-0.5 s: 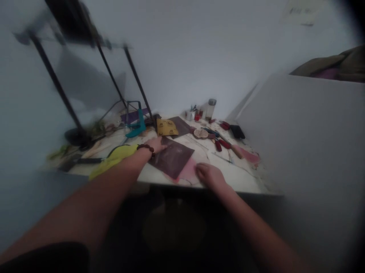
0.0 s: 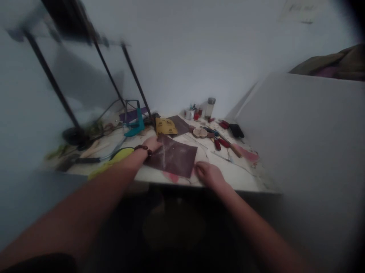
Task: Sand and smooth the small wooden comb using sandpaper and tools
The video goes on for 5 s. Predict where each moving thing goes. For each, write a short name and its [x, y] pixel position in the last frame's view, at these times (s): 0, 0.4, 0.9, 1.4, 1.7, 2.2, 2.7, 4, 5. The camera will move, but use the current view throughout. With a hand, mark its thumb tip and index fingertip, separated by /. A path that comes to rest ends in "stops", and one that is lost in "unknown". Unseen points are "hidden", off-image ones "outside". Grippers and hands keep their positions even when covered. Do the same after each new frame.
dark maroon sandpaper sheet: [173, 156] [178, 151] [183, 157] [176, 159] [176, 159] [174, 160] [175, 161] [176, 161] [172, 161]
left hand: [165, 144]/[162, 143] [172, 142]/[167, 141] [181, 158]/[179, 147] [174, 154]/[176, 148] [178, 149]/[181, 145] [182, 155]/[184, 148] [182, 155]/[187, 150] [182, 155]/[186, 150] [177, 158]/[181, 152]
right hand: [198, 168]/[194, 168] [207, 160]/[202, 158] [205, 163]/[201, 160] [184, 160]/[183, 155] [188, 161]/[190, 159] [185, 160]/[186, 160] [186, 161]/[184, 160] [187, 159]/[186, 161] [184, 161]/[184, 163]

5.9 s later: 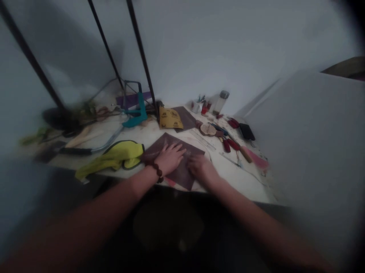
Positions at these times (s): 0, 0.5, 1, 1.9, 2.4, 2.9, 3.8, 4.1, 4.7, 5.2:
small wooden comb: [189, 164] [194, 163] [194, 164] [191, 168] [185, 177] [187, 176] [193, 160] [193, 160] [196, 162] [195, 162]
right hand: [188, 167]/[188, 171] [196, 160]/[202, 162] [191, 165]/[196, 165] [190, 167]/[193, 168] [189, 169]/[192, 168] [190, 169]/[193, 168] [196, 164]/[196, 162] [191, 162]/[195, 164] [197, 159]/[201, 168] [194, 166]/[194, 166]

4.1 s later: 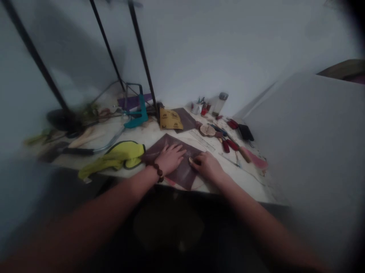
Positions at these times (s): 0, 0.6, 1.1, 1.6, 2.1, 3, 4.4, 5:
small wooden comb: [192, 161] [196, 163] [195, 162] [194, 164] [194, 163] [191, 168] [198, 158] [193, 162]

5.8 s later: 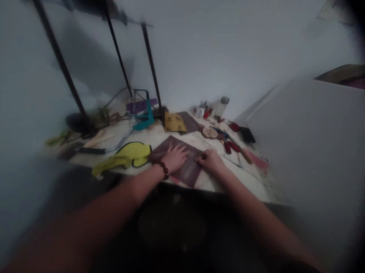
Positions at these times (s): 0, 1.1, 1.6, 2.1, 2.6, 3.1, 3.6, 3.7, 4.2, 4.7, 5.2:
small wooden comb: [200, 158] [198, 158] [193, 169] [188, 176] [199, 157] [194, 158] [199, 155] [195, 159] [189, 167] [200, 155] [195, 160]
right hand: [192, 166]/[194, 166] [192, 166]/[194, 166] [193, 168]/[195, 168] [191, 171]/[194, 170] [198, 158]/[196, 158] [192, 158]/[195, 160] [194, 158]/[197, 160] [191, 162]/[195, 163] [191, 165]/[195, 165] [197, 156]/[201, 158] [197, 162]/[195, 164]

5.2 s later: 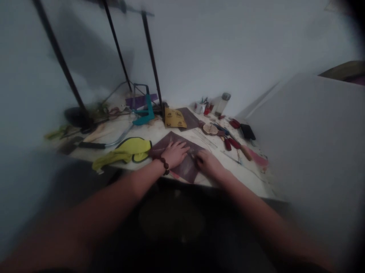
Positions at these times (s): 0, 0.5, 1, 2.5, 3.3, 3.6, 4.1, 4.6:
small wooden comb: [194, 156] [194, 155] [198, 159] [200, 158] [202, 158] [196, 165] [202, 156] [201, 155]
right hand: [197, 158]/[195, 159] [195, 159]/[193, 160] [194, 161]/[199, 159] [198, 159]/[200, 158] [199, 159]/[201, 158] [194, 166]/[197, 165] [195, 163]/[199, 164] [193, 162]/[197, 163]

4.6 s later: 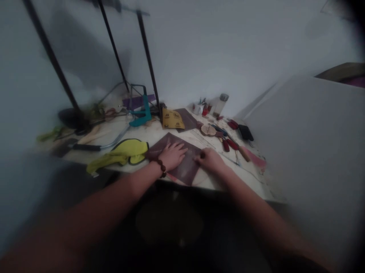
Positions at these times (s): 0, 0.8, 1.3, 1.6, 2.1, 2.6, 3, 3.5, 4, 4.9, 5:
small wooden comb: [199, 157] [199, 157] [195, 163] [198, 159] [197, 158] [197, 158] [202, 155] [202, 149] [199, 157] [186, 164] [187, 168]
left hand: [183, 155]/[188, 150] [184, 156]/[188, 150] [184, 156]/[188, 150] [184, 156]/[188, 151] [184, 156]/[188, 150] [184, 155]/[188, 150] [184, 156]/[188, 151] [198, 155]/[200, 140] [201, 159]/[205, 147] [178, 153]/[181, 146] [178, 154]/[181, 147]
right hand: [191, 164]/[195, 165] [192, 164]/[195, 165] [193, 165]/[196, 165] [193, 164]/[197, 164] [195, 161]/[197, 158] [193, 162]/[198, 160] [200, 154]/[201, 159] [203, 146]/[203, 157] [200, 154]/[198, 165] [185, 165]/[187, 168] [185, 165]/[188, 167]

